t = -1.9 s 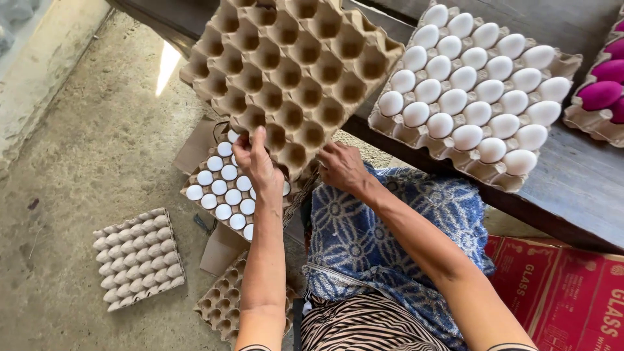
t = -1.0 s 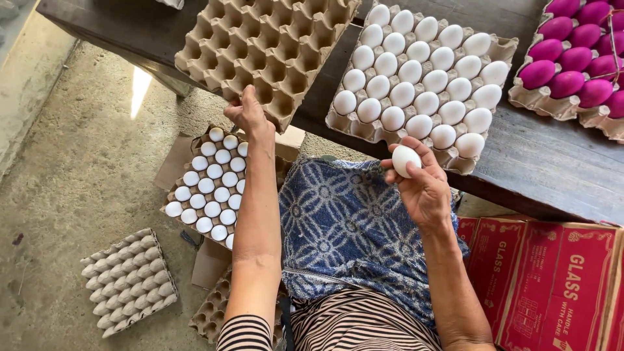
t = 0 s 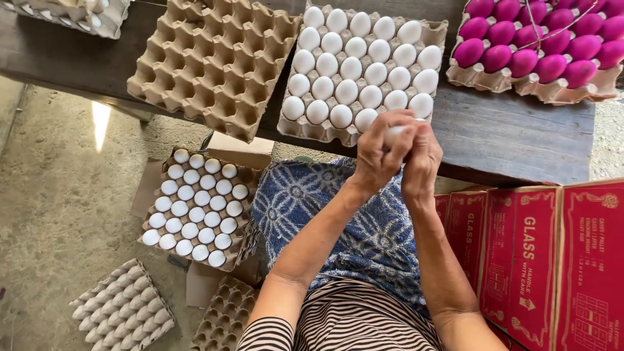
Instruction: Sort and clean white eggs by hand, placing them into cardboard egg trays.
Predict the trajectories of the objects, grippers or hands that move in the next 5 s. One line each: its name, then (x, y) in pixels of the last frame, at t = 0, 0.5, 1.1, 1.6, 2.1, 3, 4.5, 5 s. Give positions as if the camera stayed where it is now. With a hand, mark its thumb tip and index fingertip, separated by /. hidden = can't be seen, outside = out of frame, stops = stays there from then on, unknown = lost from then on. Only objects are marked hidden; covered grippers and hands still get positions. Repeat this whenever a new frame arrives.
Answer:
white egg: (397, 137) (405, 130) (400, 124) (411, 108) (446, 74) (431, 51) (429, 44) (429, 44)
left hand: (414, 133)/(411, 117) (387, 106)/(389, 90) (382, 112)/(391, 94) (396, 108)/(397, 93) (396, 98)/(408, 90) (366, 119)/(372, 110) (214, 125)/(207, 134) (218, 113)/(213, 104)
right hand: (429, 127)/(401, 124) (426, 123)/(410, 113) (393, 130)/(396, 112) (413, 116)/(420, 89) (429, 93)/(448, 56) (427, 62)/(429, 40) (435, 48)/(444, 33) (423, 82)/(426, 73)

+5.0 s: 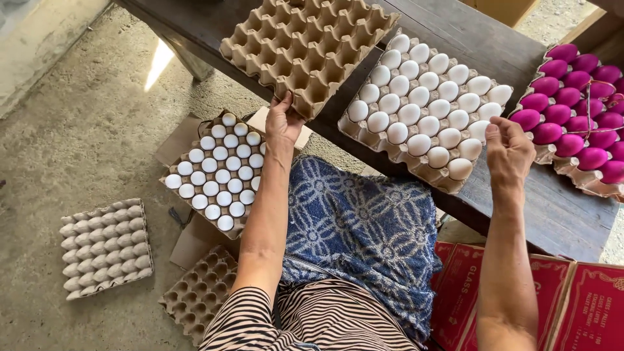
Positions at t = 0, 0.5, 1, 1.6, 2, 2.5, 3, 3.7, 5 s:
brown cardboard egg tray: (307, 47) (441, 69) (530, 105) (497, 95) (468, 82) (398, 54) (500, 82) (501, 129) (479, 107)
cardboard tray of white eggs: (426, 109) (426, 109) (426, 109) (407, 122) (375, 110) (326, 82) (343, 65) (348, 64) (354, 38)
white egg: (500, 95) hidden hidden hidden hidden hidden (415, 39) (419, 37) (429, 19)
left hand: (288, 92)/(285, 83) (377, 111)/(377, 100) (387, 98)/(382, 88) (378, 80)/(379, 85) (342, 60)/(346, 72) (284, 28)/(290, 44) (273, 35)/(279, 41) (325, 116)/(325, 116) (319, 76)/(324, 75)
right hand: (490, 123)/(493, 117) (482, 93)/(470, 76) (564, 145)/(557, 131) (534, 147)/(531, 129) (507, 126)/(498, 112) (446, 73)/(437, 61) (578, 101)/(566, 79) (570, 136)/(568, 132) (542, 116)/(553, 110)

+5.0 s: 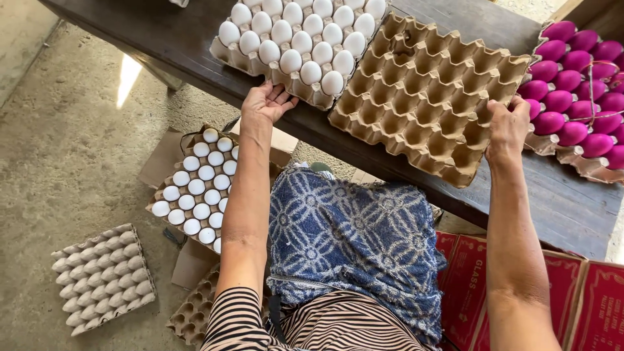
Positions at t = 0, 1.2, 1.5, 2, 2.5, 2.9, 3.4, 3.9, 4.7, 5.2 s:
brown cardboard egg tray: (431, 98) (430, 65) (431, 63) (432, 69) (444, 86) (452, 106) (443, 118) (395, 151) stops
cardboard tray of white eggs: (300, 34) (300, 10) (298, 11) (289, 27) stops
left hand: (268, 79)/(272, 77) (272, 40)/(277, 38) (272, 37)/(277, 34) (278, 51)/(277, 47) (343, 91)/(341, 79) (343, 106)/(343, 91) (333, 136)/(320, 113) (269, 216)/(262, 203) (245, 212)/(242, 196) (253, 199)/(250, 183)
right hand: (492, 103)/(503, 95) (496, 98)/(498, 90) (497, 98)/(497, 91) (495, 100)/(493, 93) (490, 121)/(491, 114) (485, 141)/(485, 136) (479, 144)/(476, 140) (491, 157)/(487, 150) (295, 167)/(290, 180) (291, 167)/(288, 175)

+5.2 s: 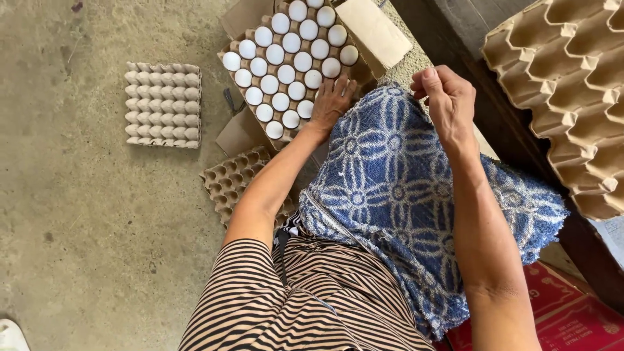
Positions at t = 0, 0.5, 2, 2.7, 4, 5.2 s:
white egg: hidden hidden (478, 55) (485, 49) (471, 43) (498, 26)
left hand: (349, 97)/(354, 77) (345, 91)/(347, 75) outside/(535, 15) (518, 10)/(535, 13) outside (543, 39)/outside
right hand: (429, 68)/(415, 79) (425, 72)/(416, 78) (510, 51)/(583, 4) (510, 51)/(573, 8) (538, 54)/(582, 22) (565, 39)/(593, 16)

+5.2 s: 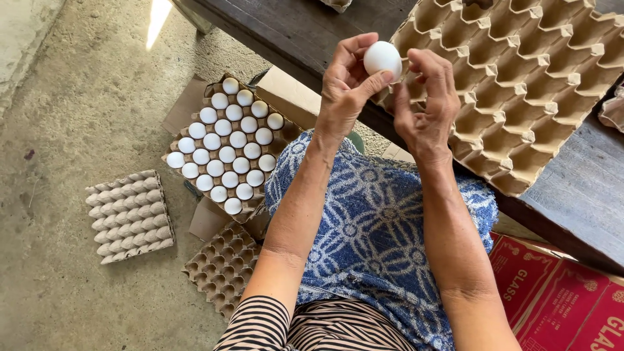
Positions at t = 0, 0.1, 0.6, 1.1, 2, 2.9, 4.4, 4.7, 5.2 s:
white egg: (382, 60) (385, 64) (399, 59) (395, 60) (390, 67) (391, 68) (379, 66) stops
left hand: (391, 77)/(378, 38) (388, 76)/(374, 41) (400, 74)/(392, 36) (398, 70)/(391, 46) (383, 70)/(381, 49) (381, 79)/(395, 49) (249, 172)/(245, 164) (276, 162)/(255, 145) (268, 154)/(263, 144)
right hand: (406, 73)/(414, 55) (393, 79)/(410, 53) (393, 77)/(415, 42) (401, 72)/(411, 44) (403, 73)/(411, 48) (391, 82)/(408, 64) (323, 128)/(325, 126) (322, 126)/(324, 126) (315, 130)/(317, 131)

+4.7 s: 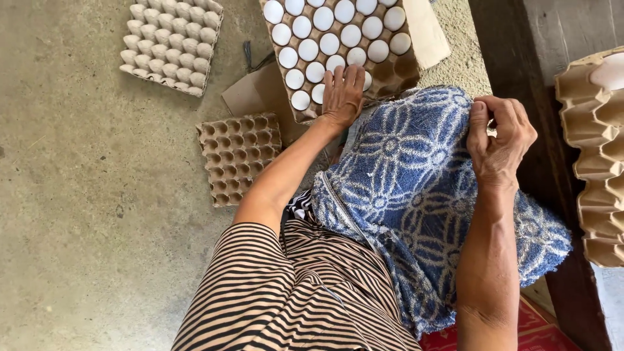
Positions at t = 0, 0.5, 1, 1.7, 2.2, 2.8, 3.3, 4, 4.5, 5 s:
white egg: (365, 80) (367, 84) (406, 56) (562, 106) (598, 121) outside outside outside (622, 142) outside
left hand: (365, 100)/(362, 68) (362, 86)/(366, 72) (405, 42)/(405, 36) (558, 68)/(569, 59) (594, 117)/(613, 110) (610, 138)/outside (599, 146)/outside (571, 139)/(598, 120) (569, 137)/(595, 120) (570, 131)/(600, 114)
right hand: (480, 103)/(479, 105) (475, 103)/(474, 105) (484, 112)/(487, 110) (532, 117)/(592, 92) (562, 129)/(571, 110) (610, 142)/outside outside (598, 129)/outside (588, 138)/(619, 129) (589, 132)/outside

